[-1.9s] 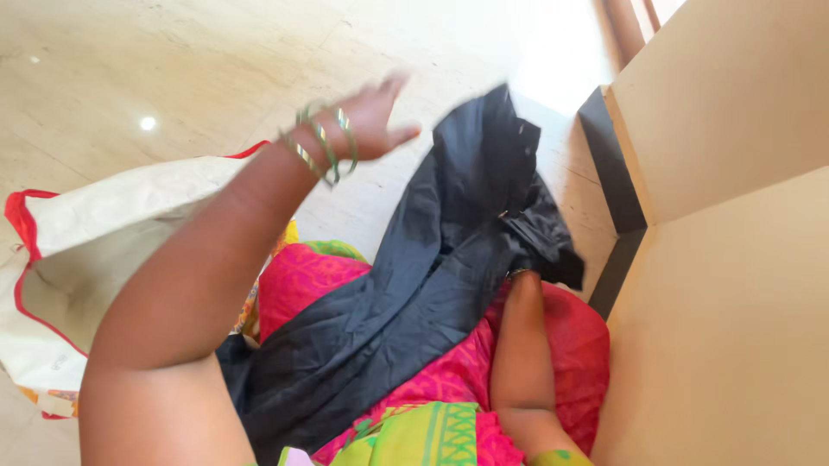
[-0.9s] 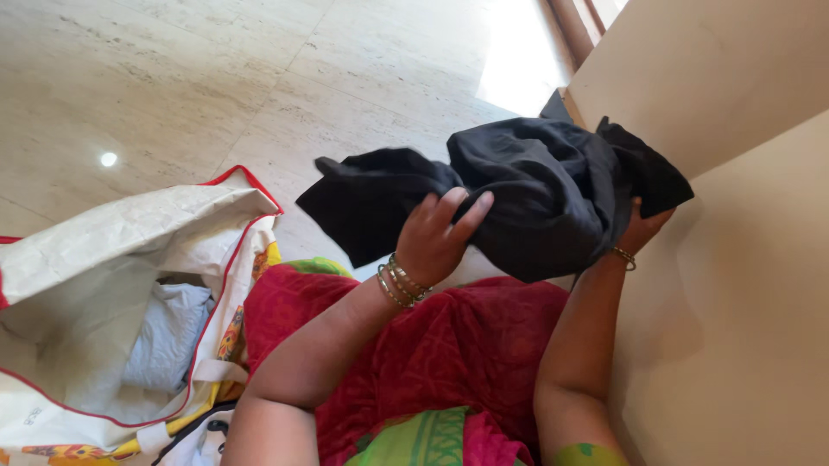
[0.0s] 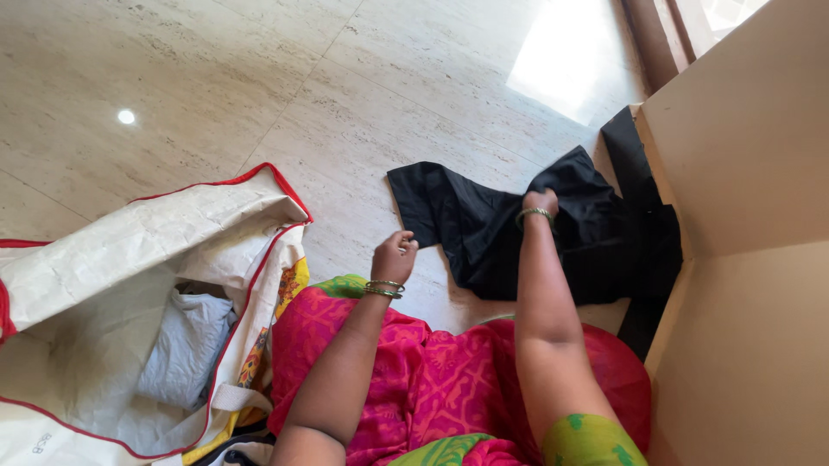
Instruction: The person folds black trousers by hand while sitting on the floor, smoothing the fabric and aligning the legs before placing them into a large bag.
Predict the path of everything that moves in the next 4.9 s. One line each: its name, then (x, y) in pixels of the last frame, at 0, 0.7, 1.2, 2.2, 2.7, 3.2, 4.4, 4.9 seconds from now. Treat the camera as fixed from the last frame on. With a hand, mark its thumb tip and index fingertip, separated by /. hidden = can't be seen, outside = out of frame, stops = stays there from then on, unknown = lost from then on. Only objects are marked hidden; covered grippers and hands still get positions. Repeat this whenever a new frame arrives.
black trousers: (551, 239) (434, 212) (483, 223) (395, 260) (301, 306) (322, 164) (460, 213) (500, 217)
left hand: (414, 243)/(409, 235) (358, 219)/(338, 210) (449, 295)/(428, 260) (289, 275)/(275, 243) outside outside (352, 253)/(319, 220) (368, 245)/(345, 226)
right hand: (524, 191)/(532, 191) (529, 251)/(532, 245) (507, 254)/(516, 245) (465, 260)/(478, 237) (429, 275)/(439, 236) (567, 140)/(567, 131) (563, 198)/(564, 206) (665, 240)/(653, 231)

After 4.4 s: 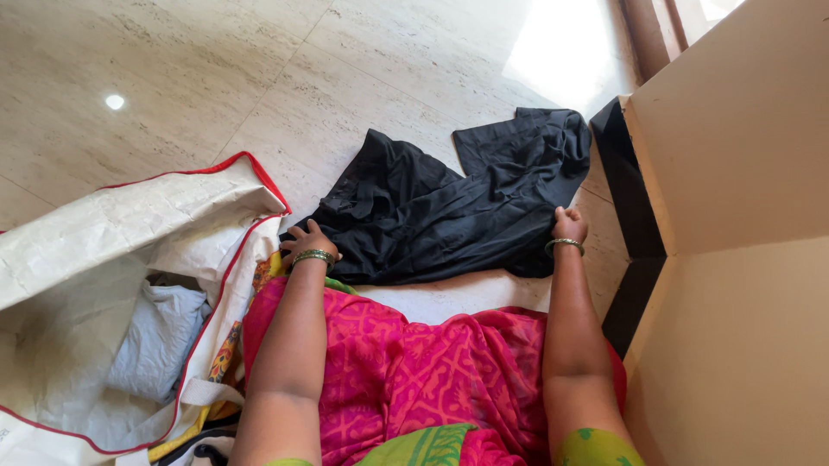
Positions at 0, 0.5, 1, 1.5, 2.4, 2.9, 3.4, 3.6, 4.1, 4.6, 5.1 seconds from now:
black trousers: (453, 214) (495, 218) (469, 205) (396, 131) (454, 194) (447, 181) (435, 174) (429, 169) (427, 163) (420, 172) (416, 174)
left hand: (341, 255)/(308, 221) (359, 246)/(335, 225) (361, 245)/(351, 211) (278, 184)/(269, 168) (308, 230)/(311, 226) (267, 187)/(274, 176) (246, 184)/(247, 168) (241, 182)/(236, 164) (222, 185)/(219, 173) (225, 184)/(223, 171) (319, 190)/(317, 183)
right hand: (559, 199)/(560, 207) (662, 244)/(649, 234) (543, 222)/(563, 203) (514, 158)/(506, 140) (550, 225)/(590, 229) (546, 203)/(556, 201) (583, 205)/(587, 209) (557, 211)/(585, 221) (636, 218)/(656, 216) (569, 225)/(606, 224) (521, 206)/(524, 191)

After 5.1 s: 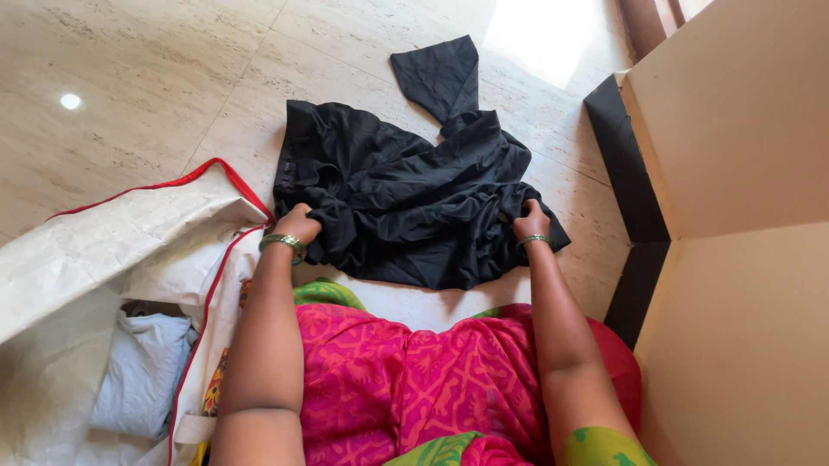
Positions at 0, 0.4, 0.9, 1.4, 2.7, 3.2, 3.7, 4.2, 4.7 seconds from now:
black trousers: (414, 194) (375, 167) (394, 214) (395, 208) (380, 201) (364, 189) (326, 190) (356, 205) (365, 201)
left hand: (315, 221)/(311, 213) (148, 217)/(125, 219) (240, 284)/(246, 263) (358, 236)/(343, 211) (352, 242)/(332, 215) (329, 224)/(305, 196) (304, 229)/(263, 207) (373, 279)/(366, 264) (392, 244)/(381, 233)
right hand: (526, 216)/(527, 201) (658, 184)/(666, 157) (635, 256)/(641, 252) (608, 255)/(639, 237) (588, 271)/(619, 254) (536, 230)/(556, 211) (565, 228)/(568, 214) (605, 240)/(626, 239) (619, 233)/(621, 226)

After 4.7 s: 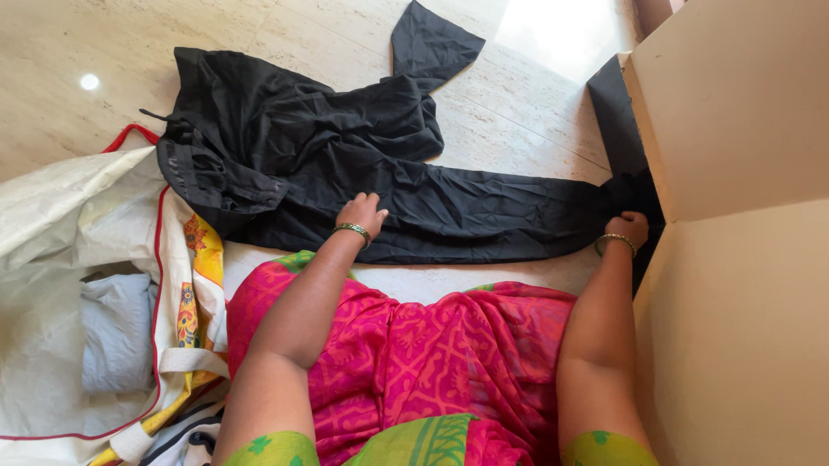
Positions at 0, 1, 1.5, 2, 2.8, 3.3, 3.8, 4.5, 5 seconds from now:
black trousers: (363, 168) (348, 163) (354, 168) (361, 174) (340, 194) (358, 196) (362, 198) (359, 204) (357, 182)
left hand: (386, 213)/(376, 202) (385, 208)/(376, 178) (387, 209)/(370, 177) (294, 189)/(268, 171) (113, 253)/(108, 258) (228, 202)/(221, 195) (380, 271)/(372, 221) (369, 206)/(353, 200) (351, 159)/(334, 136)
right hand: (618, 220)/(621, 213) (447, 213)/(453, 189) (556, 194)/(571, 176) (515, 190)/(525, 168) (487, 221)/(495, 194) (513, 196)/(521, 181) (488, 202)/(498, 180) (498, 166)/(507, 161) (452, 130)/(456, 115)

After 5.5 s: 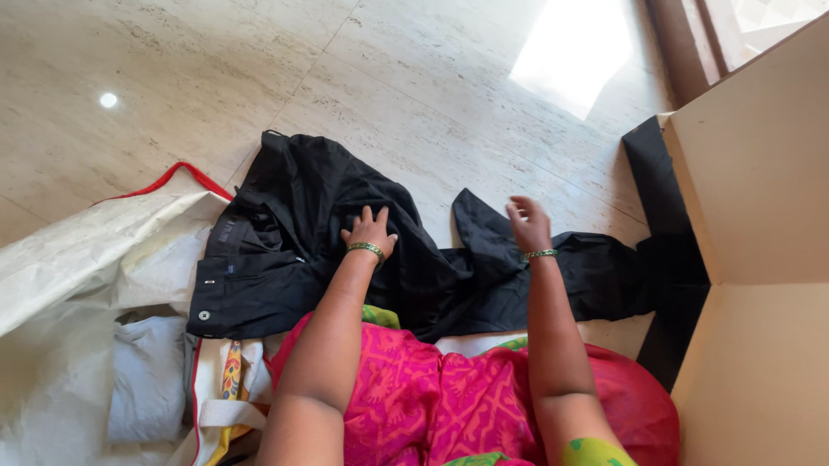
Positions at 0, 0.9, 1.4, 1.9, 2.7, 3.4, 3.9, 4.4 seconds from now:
black trousers: (395, 252) (392, 256) (409, 253) (400, 255) (419, 240) (398, 221) (400, 230) (392, 246)
left hand: (395, 236)/(384, 206) (393, 233)/(381, 204) (341, 202)/(316, 172) (310, 180)/(254, 152) (196, 128)/(175, 124) (300, 305)/(300, 256) (262, 297)/(266, 295) (342, 316)/(334, 294)
right hand: (503, 209)/(507, 200) (570, 200)/(585, 197) (610, 242)/(636, 231) (635, 261)/(660, 243) (771, 270)/(781, 264) (650, 264)/(680, 271) (632, 290)/(661, 291) (588, 272)/(610, 266)

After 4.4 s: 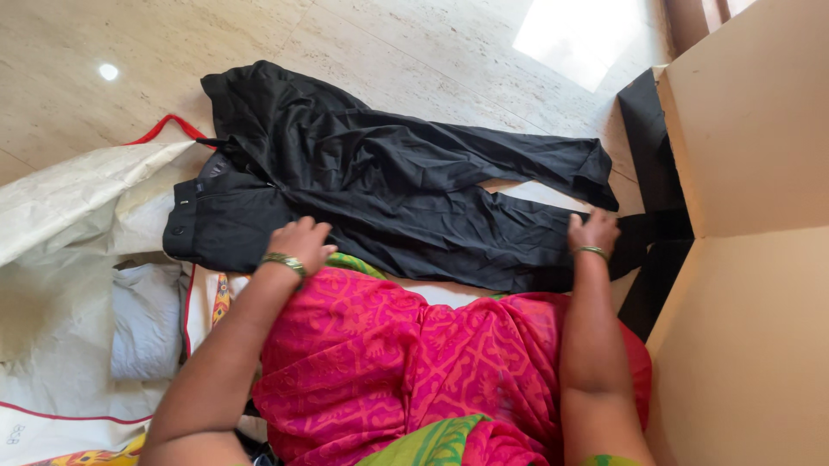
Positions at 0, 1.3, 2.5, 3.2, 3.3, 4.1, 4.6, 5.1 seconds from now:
black trousers: (382, 188) (385, 182) (381, 187) (383, 190) (382, 189) (398, 174) (396, 177) (385, 153)
left hand: (333, 250)/(326, 230) (441, 276)/(426, 228) (442, 275)/(429, 227) (441, 283)/(428, 234) (442, 288)/(430, 239) (348, 134)/(333, 95) (347, 107)/(344, 104) (291, 48)/(289, 52)
right hand: (573, 217)/(595, 211) (739, 129)/(728, 146) (561, 189)/(576, 171) (594, 197)/(598, 181) (596, 192)/(597, 183) (771, 163)/(765, 160) (776, 187)/(773, 181) (782, 208)/(779, 197)

